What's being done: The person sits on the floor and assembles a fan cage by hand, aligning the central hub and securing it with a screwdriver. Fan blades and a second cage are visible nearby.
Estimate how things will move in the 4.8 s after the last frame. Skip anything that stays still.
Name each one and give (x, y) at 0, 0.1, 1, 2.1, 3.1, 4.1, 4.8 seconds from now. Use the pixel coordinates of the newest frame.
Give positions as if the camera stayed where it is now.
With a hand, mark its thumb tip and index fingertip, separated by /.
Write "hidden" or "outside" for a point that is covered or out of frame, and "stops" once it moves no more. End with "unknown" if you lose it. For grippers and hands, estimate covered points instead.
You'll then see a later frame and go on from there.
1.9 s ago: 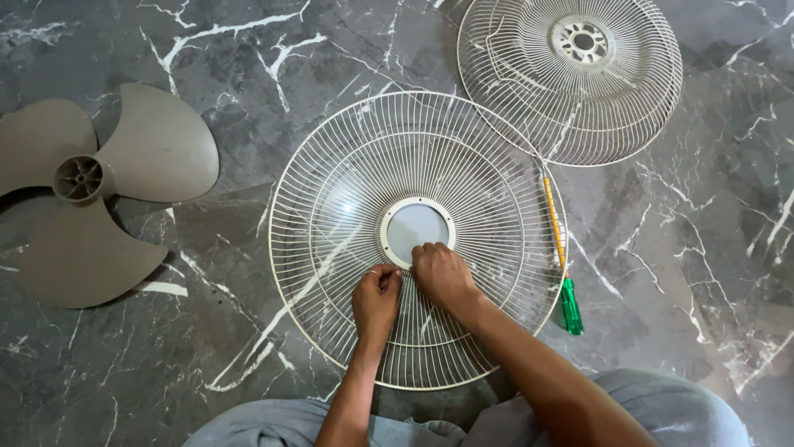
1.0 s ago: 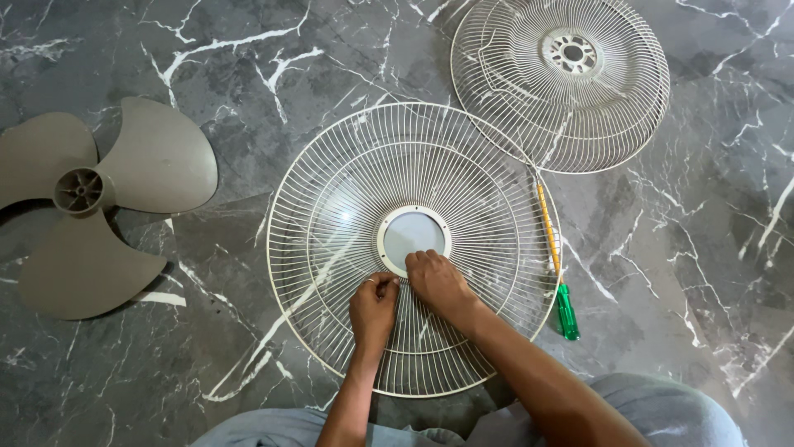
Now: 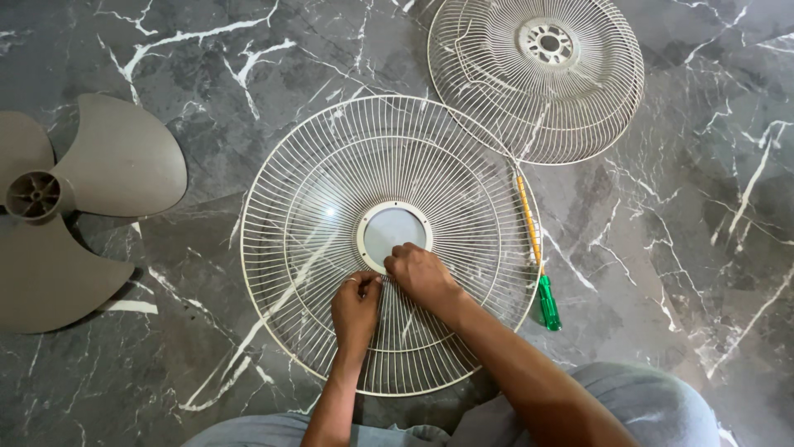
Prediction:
screwdriver with green handle and yellow shaft: (537, 255) (537, 255) (537, 255) (537, 255) (537, 255) (537, 255) (655, 225)
left hand: (376, 279)/(376, 277) (376, 278)/(376, 276) (378, 278)/(377, 275) (379, 277)/(378, 275) (379, 278)/(378, 275) (389, 292)/(385, 285) (391, 292)/(387, 284)
right hand: (400, 269)/(394, 265) (401, 269)/(395, 266) (402, 267)/(406, 267) (399, 268)/(405, 267) (407, 271)/(405, 266) (552, 241)/(568, 244) (646, 237)/(648, 229)

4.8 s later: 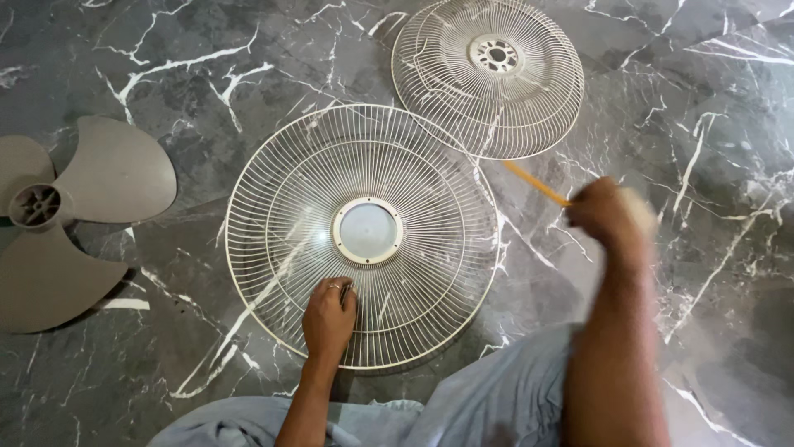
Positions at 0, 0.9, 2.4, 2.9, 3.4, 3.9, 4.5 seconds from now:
screwdriver with green handle and yellow shaft: (571, 205) (444, 206) (424, 232) (422, 242) (419, 243) (418, 248) (414, 250)
left hand: (351, 289)/(348, 282) (355, 275)/(359, 269) (366, 273)/(360, 269) stops
right hand: (573, 220)/(576, 214) (440, 216)/(498, 157) (385, 253)/(382, 251) (384, 256)/(379, 254) stops

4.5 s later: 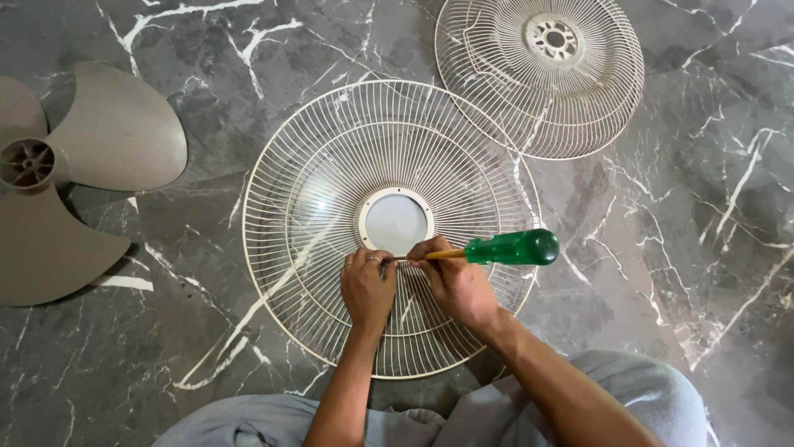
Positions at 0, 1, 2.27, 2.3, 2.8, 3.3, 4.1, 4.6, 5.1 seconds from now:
screwdriver with green handle and yellow shaft: (463, 253) (444, 260) (426, 267) (423, 268) (422, 261) (430, 259) (422, 263) (429, 259) (437, 242)
left hand: (395, 263)/(389, 261) (396, 260)/(391, 258) (396, 263)/(392, 253) (396, 264)/(392, 254) (396, 262)/(390, 255) (393, 263)/(384, 254) (387, 267)/(385, 263) (361, 264)/(365, 249) (388, 265)/(383, 258)
right hand: (422, 261)/(420, 255) (405, 267)/(412, 255) (406, 267)/(408, 260) (407, 267)/(407, 260) (408, 266)/(404, 259) (403, 269)/(408, 262) (410, 274)/(393, 260) (395, 275)/(410, 262) (409, 262)/(410, 253)

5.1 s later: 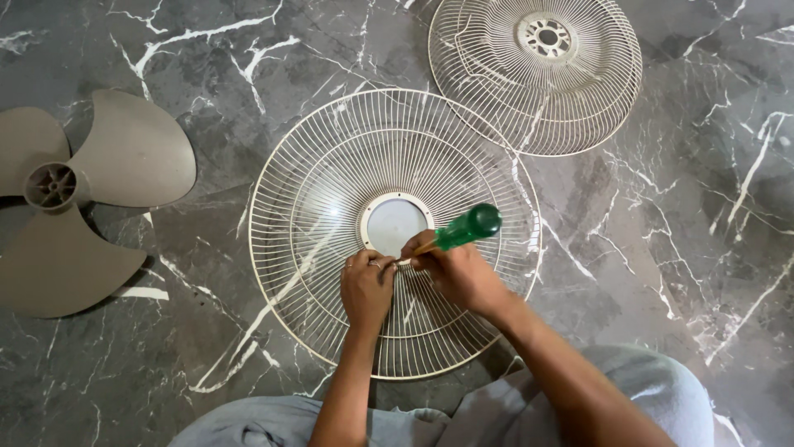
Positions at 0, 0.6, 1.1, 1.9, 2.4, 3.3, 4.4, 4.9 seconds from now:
screwdriver with green handle and yellow shaft: (437, 242) (447, 242) (439, 245) (433, 252) (428, 253) (454, 223) (449, 249) (431, 240)
right hand: (410, 263)/(411, 253) (412, 251)/(425, 244) (407, 264)/(411, 252) (412, 267)/(409, 258) (409, 264)/(407, 256) (409, 250)/(413, 240) (399, 259)/(423, 257) (404, 265)/(404, 259)

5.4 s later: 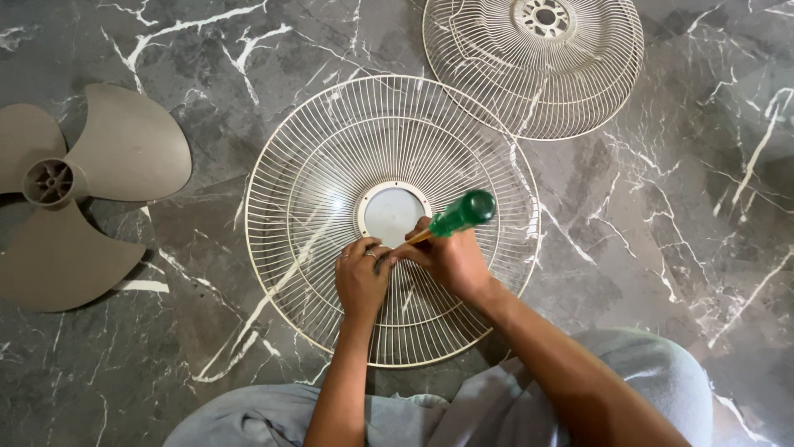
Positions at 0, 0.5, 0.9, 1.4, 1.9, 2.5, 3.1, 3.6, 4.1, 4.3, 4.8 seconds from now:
screwdriver with green handle and yellow shaft: (433, 230) (432, 224) (429, 240) (425, 238) (445, 230) (449, 227) (451, 224) (447, 242) (429, 217) (416, 232) (445, 239)

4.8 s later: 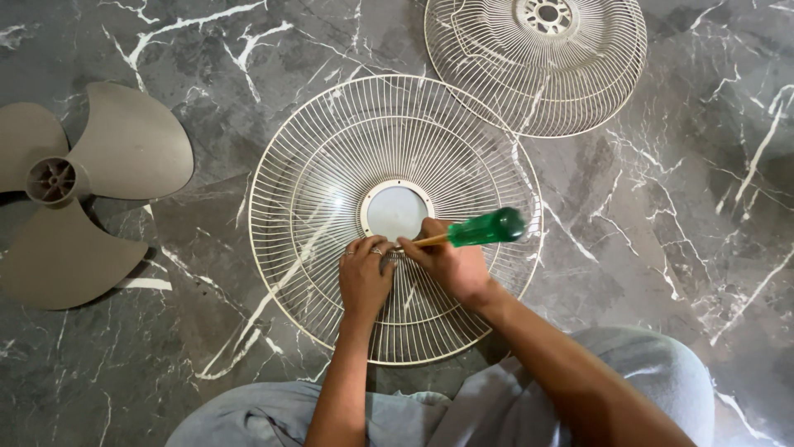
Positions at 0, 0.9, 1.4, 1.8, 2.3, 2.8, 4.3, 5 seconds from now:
screwdriver with green handle and yellow shaft: (448, 237) (463, 217) (523, 181) (459, 204) (453, 188) (474, 141) (444, 193) (446, 188)
left hand: (395, 265)/(390, 247) (395, 264)/(386, 239) (402, 252)/(394, 250) (398, 250)/(393, 253) (399, 254)/(393, 250) (396, 251)/(393, 251) (197, 285)/(200, 281) (184, 294)/(179, 291)
right hand: (403, 245)/(425, 245) (411, 232)/(424, 233) (438, 203)/(452, 203) (423, 225)/(429, 218) (427, 215)/(434, 214) (483, 174)/(488, 179) (453, 208)/(461, 209) (455, 204)/(461, 206)

